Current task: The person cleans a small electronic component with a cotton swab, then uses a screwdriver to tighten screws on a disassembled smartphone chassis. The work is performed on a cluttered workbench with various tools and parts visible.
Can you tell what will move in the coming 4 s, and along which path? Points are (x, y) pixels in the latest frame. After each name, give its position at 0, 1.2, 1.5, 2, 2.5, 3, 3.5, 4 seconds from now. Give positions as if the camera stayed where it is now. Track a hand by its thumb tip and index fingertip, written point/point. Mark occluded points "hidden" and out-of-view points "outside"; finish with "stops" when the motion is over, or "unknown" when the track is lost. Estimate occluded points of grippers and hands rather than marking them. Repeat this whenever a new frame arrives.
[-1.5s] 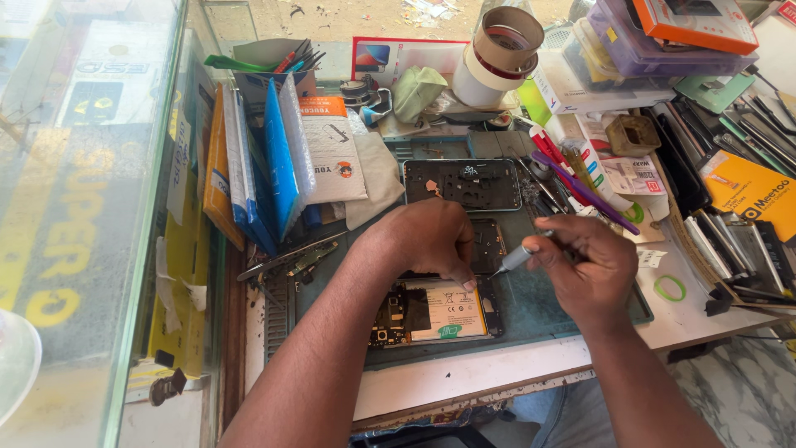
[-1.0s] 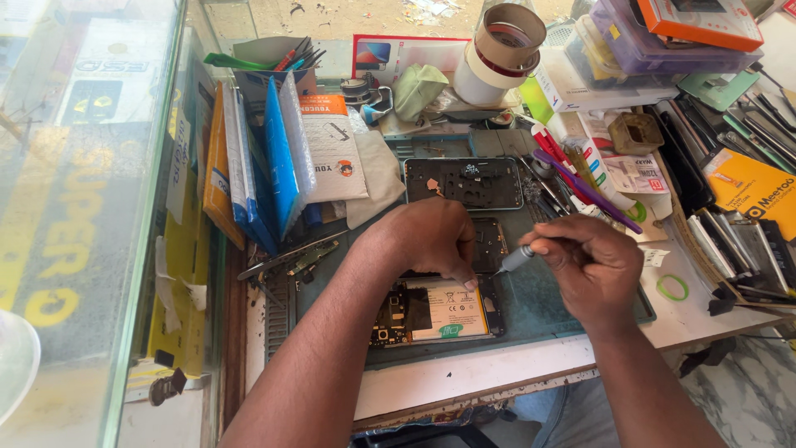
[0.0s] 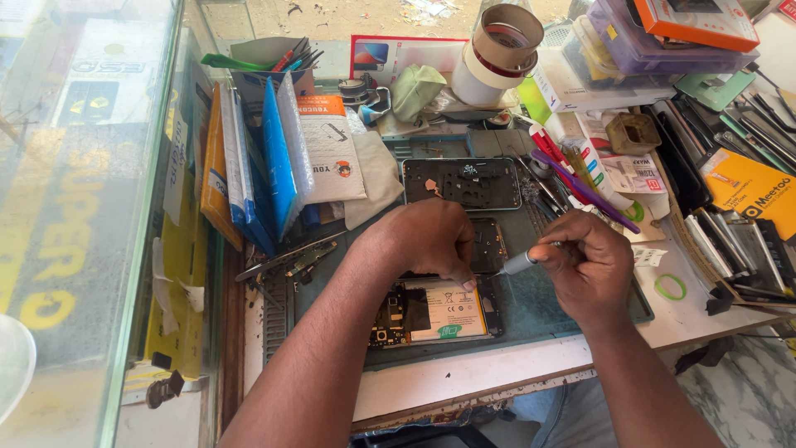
grey precision screwdriver: (522, 260) (527, 241) (536, 242) (545, 241) (558, 236) (566, 232) (563, 220) (566, 223)
left hand: (463, 292)/(453, 271) (464, 292)/(453, 271) (475, 260)/(481, 247) (484, 253)/(483, 246) (495, 236)/(490, 239) (500, 232)/(496, 237) (498, 218)/(497, 225) (501, 234)/(499, 240)
right hand: (536, 253)/(546, 245) (527, 234)/(532, 226) (548, 236)/(548, 224) (561, 239)/(558, 224) (578, 238)/(579, 224) (595, 231)/(590, 213) (594, 222)/(589, 204) (578, 229)/(599, 190)

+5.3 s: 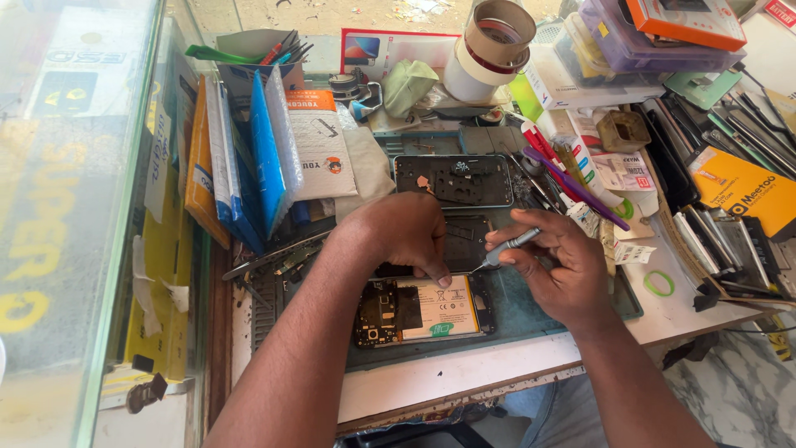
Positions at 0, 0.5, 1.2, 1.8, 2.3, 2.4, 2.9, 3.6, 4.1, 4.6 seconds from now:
grey precision screwdriver: (506, 249) (504, 251) (499, 255) (495, 252) (491, 256) (497, 248) (490, 249) (488, 250) (494, 249) (495, 245)
right hand: (505, 256)/(516, 212) (503, 261)/(510, 220) (509, 264)/(503, 221) (511, 242)/(498, 230) (489, 243)/(527, 237) (487, 241)/(507, 219) (503, 239)/(470, 218) (492, 242)/(479, 216) (496, 239)/(503, 224) (520, 235)/(478, 219)

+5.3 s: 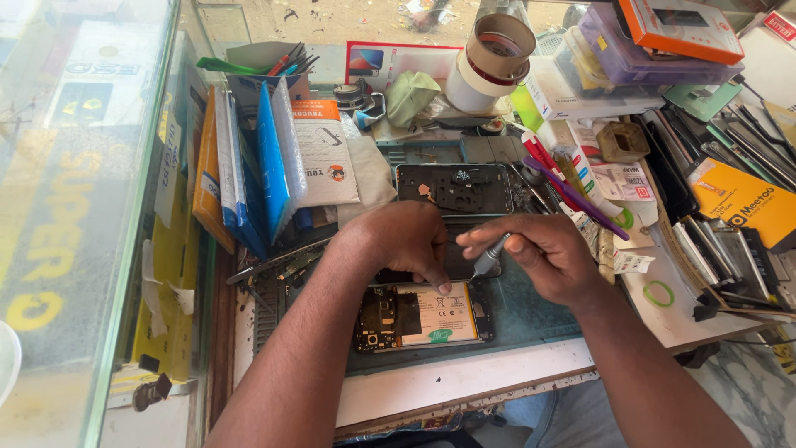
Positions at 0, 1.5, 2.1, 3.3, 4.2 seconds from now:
grey precision screwdriver: (490, 255) (515, 222) (512, 224) (553, 200) (552, 188)
left hand: (440, 294)/(424, 276) (447, 265)/(483, 252) (452, 259)/(481, 250) (489, 227)/(494, 222) (486, 195)/(483, 196)
right hand: (507, 248)/(481, 239) (520, 204)/(523, 200) (513, 208)/(519, 203) (595, 185)/(584, 175) (576, 189)/(584, 175)

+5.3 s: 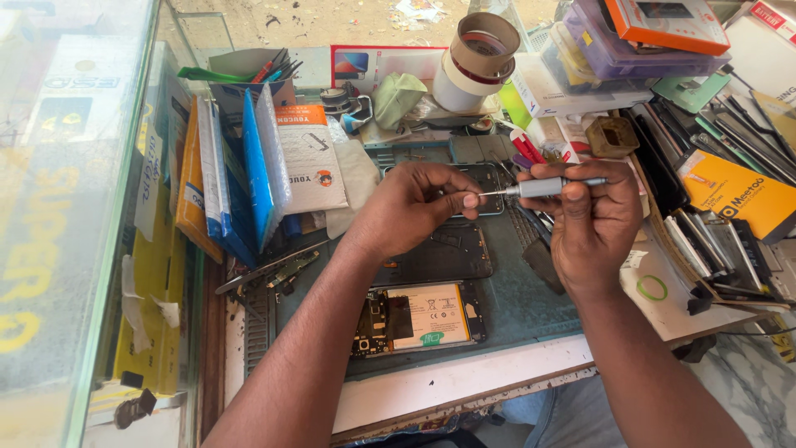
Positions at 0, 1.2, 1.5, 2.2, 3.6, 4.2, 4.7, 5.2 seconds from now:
grey precision screwdriver: (542, 188) (527, 203) (526, 203) (537, 242) (516, 316) (516, 317) (521, 318) (523, 327)
left hand: (478, 200)/(481, 201) (470, 231)/(481, 231) (471, 233)/(479, 237) (458, 284)/(442, 259) (452, 297)/(435, 266) stops
right hand: (572, 183)/(576, 168) (543, 200)/(548, 152) (542, 199)/(546, 150) (547, 243)/(551, 199) (532, 313)/(523, 293) (526, 324)/(515, 294) (527, 330)/(529, 288) (539, 310)/(525, 286)

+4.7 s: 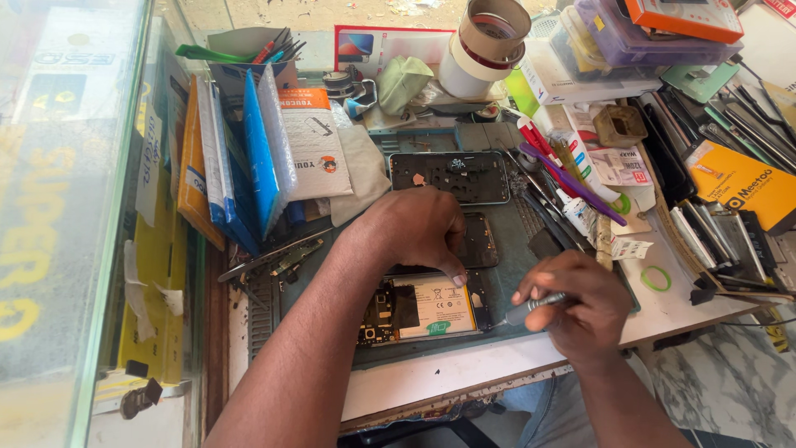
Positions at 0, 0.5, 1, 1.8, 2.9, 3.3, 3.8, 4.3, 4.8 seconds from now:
grey precision screwdriver: (527, 310) (530, 318) (518, 309) (534, 315) (509, 312) (513, 311) (515, 306) stops
left hand: (453, 287)/(439, 259) (453, 288)/(440, 258) (455, 289)/(442, 258) (456, 287)/(442, 258) (455, 287)/(442, 258) (454, 286)/(443, 259) (454, 287)/(439, 259) (446, 254)/(439, 237) (445, 256)/(435, 236)
right hand: (533, 322)/(536, 279) (546, 301)/(531, 277) (536, 295)/(539, 296) (541, 322)/(542, 293) (521, 317)/(514, 293) (527, 313)/(511, 277) (522, 309)/(513, 275) (513, 325)/(518, 272) (504, 328)/(514, 268)

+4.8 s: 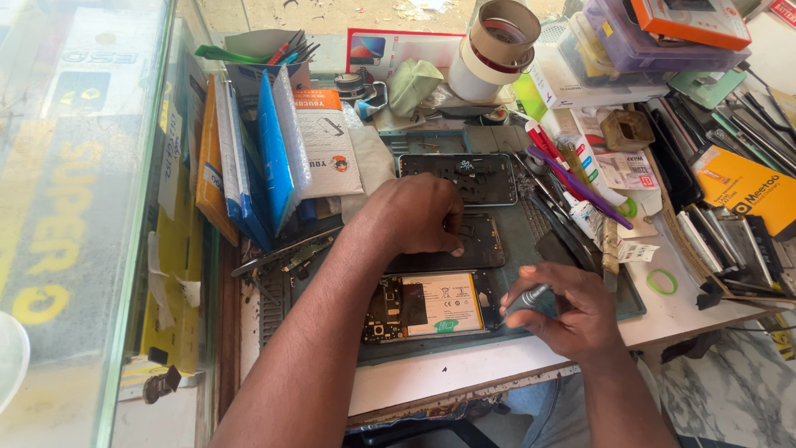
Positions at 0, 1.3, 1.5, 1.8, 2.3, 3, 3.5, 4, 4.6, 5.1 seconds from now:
grey precision screwdriver: (524, 301) (533, 239) (533, 242) (540, 241) (560, 239) (543, 259) (518, 272) (511, 278) stops
left hand: (452, 255)/(443, 236) (465, 254)/(471, 234) (472, 256)/(476, 243) (478, 251)/(481, 245) (491, 240)/(494, 243) (467, 266)/(445, 244) (454, 287)/(435, 251) (452, 286)/(434, 252) (458, 228)/(440, 212) (450, 222)/(439, 213)
right hand: (510, 327)/(521, 267) (528, 241)/(558, 224) (527, 243)/(557, 226) (534, 244)/(562, 227) (556, 245)/(587, 227) (539, 269)/(574, 213) (510, 286)/(533, 236) (539, 283)/(519, 238) (533, 282)/(511, 262) (527, 287)/(518, 250)

